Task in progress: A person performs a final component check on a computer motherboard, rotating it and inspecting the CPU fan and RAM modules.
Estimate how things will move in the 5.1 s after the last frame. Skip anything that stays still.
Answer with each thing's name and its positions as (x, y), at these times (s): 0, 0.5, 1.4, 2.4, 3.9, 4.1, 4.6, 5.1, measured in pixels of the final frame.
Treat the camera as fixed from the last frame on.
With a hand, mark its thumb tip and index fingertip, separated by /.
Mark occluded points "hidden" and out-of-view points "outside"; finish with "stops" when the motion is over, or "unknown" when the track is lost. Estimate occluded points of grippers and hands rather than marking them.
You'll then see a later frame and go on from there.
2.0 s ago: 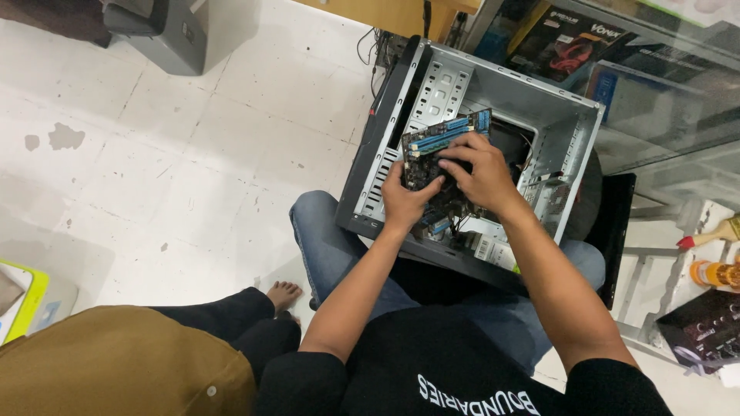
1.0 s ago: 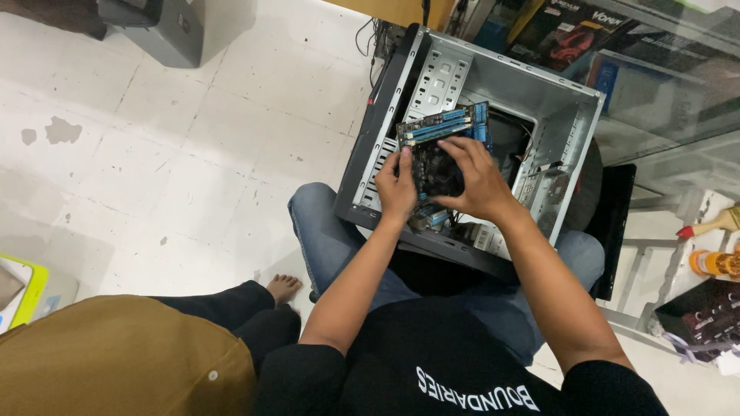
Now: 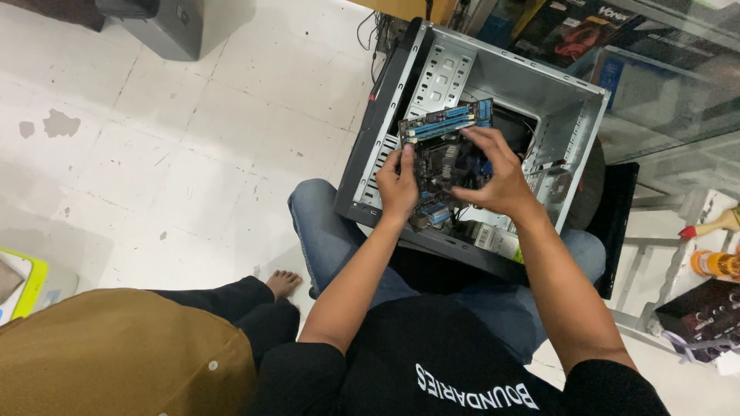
black CPU fan with heatsink: (464, 165) (480, 177) (476, 184) (485, 220) (458, 173) (456, 165) (462, 172) (456, 173)
right hand: (445, 187)/(460, 133) (470, 209)/(486, 137) (464, 226)/(478, 147) (488, 273)/(494, 182) (449, 191)/(458, 154) (454, 179)/(457, 138) (469, 187)/(456, 150) (454, 184)/(443, 154)

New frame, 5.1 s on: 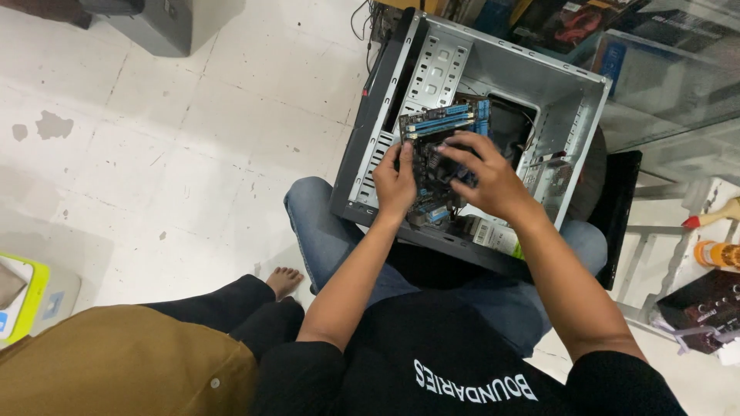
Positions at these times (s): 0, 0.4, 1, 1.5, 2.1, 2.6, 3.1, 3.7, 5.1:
left hand: (405, 145)/(413, 142) (406, 147)/(412, 144) (414, 149)/(411, 143) (408, 155)/(405, 143) (408, 156)/(406, 142) (406, 157)/(404, 141) (410, 159)/(403, 140) (425, 169)/(408, 140) (419, 171)/(404, 140)
right hand: (450, 180)/(438, 150) (437, 191)/(435, 173) (441, 194)/(439, 180) (445, 189)/(437, 182) (448, 188)/(437, 180) (450, 184)/(433, 172) (444, 186)/(432, 145) (452, 188)/(448, 143) (445, 186)/(439, 143)

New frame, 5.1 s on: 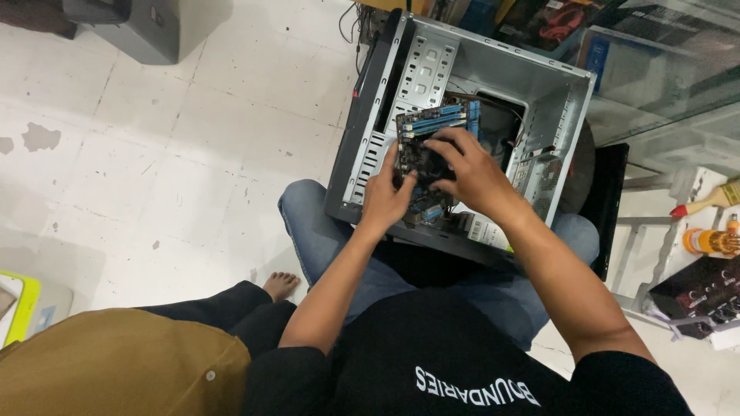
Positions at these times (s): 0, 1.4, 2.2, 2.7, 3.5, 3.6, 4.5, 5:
motherboard with blue slots: (438, 162) (433, 162) (441, 152) (437, 137) (436, 136) (435, 136) (435, 132) (455, 149)
black CPU fan with heatsink: (432, 165) (429, 165) (431, 158) (429, 145) (424, 145) (423, 144) (422, 141) (436, 144)
left hand: (409, 170)/(393, 140) (405, 168)/(393, 138) (419, 142)/(405, 130) (412, 128)/(401, 121) (410, 128)/(398, 121) (410, 128)/(398, 121) (400, 125)/(387, 118) (404, 129)/(391, 121)
right hand: (435, 184)/(427, 142) (433, 148)/(427, 137) (431, 137)/(438, 130) (426, 120)/(434, 112) (423, 116)/(431, 121) (426, 113)/(433, 121) (428, 123)/(424, 105) (509, 144)/(528, 131)

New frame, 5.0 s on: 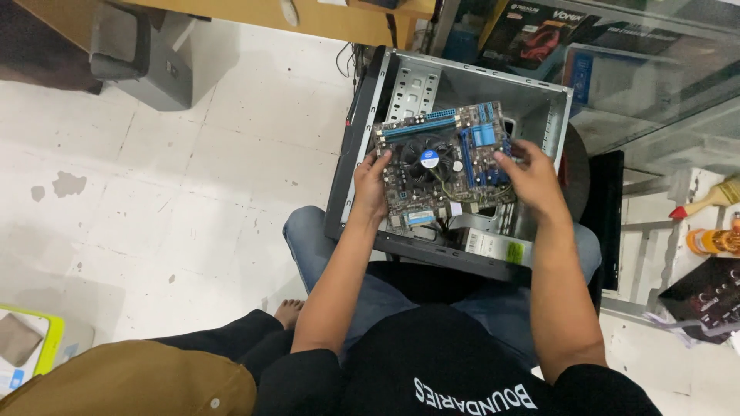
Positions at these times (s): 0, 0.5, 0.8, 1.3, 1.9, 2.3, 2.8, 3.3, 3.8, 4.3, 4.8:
left hand: (393, 149)/(382, 142) (407, 156)/(388, 145) (398, 152)/(392, 149) (408, 147)/(385, 148) (411, 146)/(379, 149) (410, 148)/(385, 146) (408, 140)/(373, 147) (405, 140)/(373, 146) (404, 140)/(368, 148) (403, 138)/(370, 146) (392, 146)/(375, 144)
right hand: (495, 156)/(513, 142) (482, 162)/(493, 160) (464, 184)/(459, 171) (456, 186)/(453, 185) (452, 187)/(452, 185) (450, 186)/(449, 180) (452, 185)/(448, 179) (445, 174)/(480, 133) (448, 175)/(457, 153) (446, 183)/(444, 166) (478, 161)/(469, 152)

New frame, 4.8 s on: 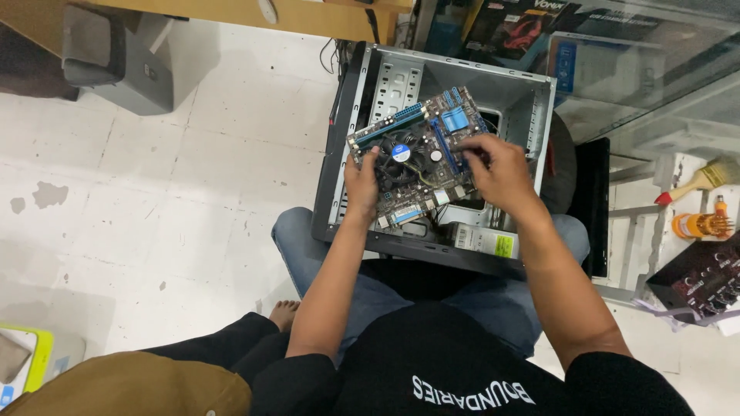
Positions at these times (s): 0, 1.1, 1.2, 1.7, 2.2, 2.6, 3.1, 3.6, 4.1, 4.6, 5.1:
black CPU fan with heatsink: (401, 157) (407, 167) (408, 167) (413, 165) (412, 170) (408, 168) stops
left hand: (378, 145)/(361, 142) (386, 153)/(363, 141) (390, 148)/(359, 144) (399, 146)/(361, 143) (389, 160)/(368, 147) (384, 158)/(365, 148) (387, 157)/(359, 150) (383, 153)/(353, 151) (384, 160)/(362, 152) stops
right hand: (467, 157)/(457, 148) (434, 184)/(434, 176) (435, 184)/(435, 177) (436, 185)/(441, 175) (435, 185)/(440, 183) (433, 183)/(438, 180) (434, 181)/(437, 174) (426, 181)/(437, 171) (425, 181)/(429, 178) (428, 184)/(430, 178) (444, 170)/(441, 166)

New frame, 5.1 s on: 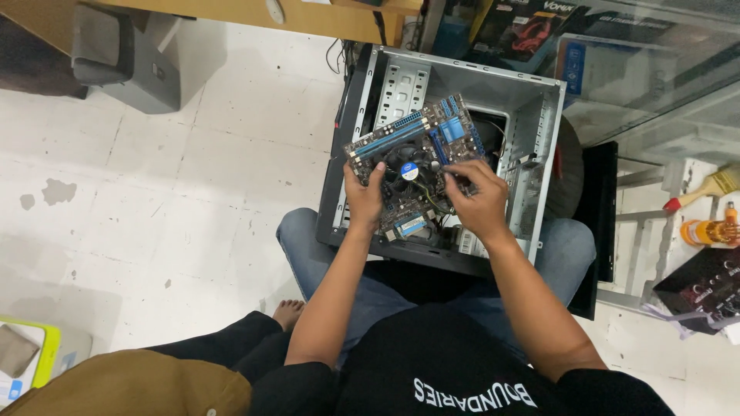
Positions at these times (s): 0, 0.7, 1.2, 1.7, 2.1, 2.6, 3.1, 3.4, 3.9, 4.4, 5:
motherboard with blue slots: (421, 166) (432, 183) (429, 182) (428, 186) (428, 186) (430, 186) (432, 188) (431, 188) (432, 186) (428, 175) (431, 165)
black CPU fan with heatsink: (408, 172) (422, 183) (421, 182) (420, 186) (418, 186) (421, 186) (421, 188) (422, 189) (420, 187) (405, 177) (384, 170)
left hand: (388, 162)/(364, 152) (401, 171)/(381, 157) (406, 171)/(379, 159) (402, 173)/(378, 158) (404, 168)/(370, 157) (400, 174)/(380, 156) (403, 173)/(380, 157) (406, 173)/(378, 157) (402, 174)/(380, 157) (388, 152)/(356, 152) (357, 163)/(373, 163)
right hand: (447, 173)/(444, 169) (439, 159)/(442, 152) (436, 160)/(438, 153) (439, 165)/(435, 162) (435, 163)/(430, 157) (443, 164)/(428, 160) (452, 172)/(455, 152) (453, 171)/(454, 154) (448, 174)/(448, 159) (449, 189)/(443, 176) (501, 185)/(510, 174)

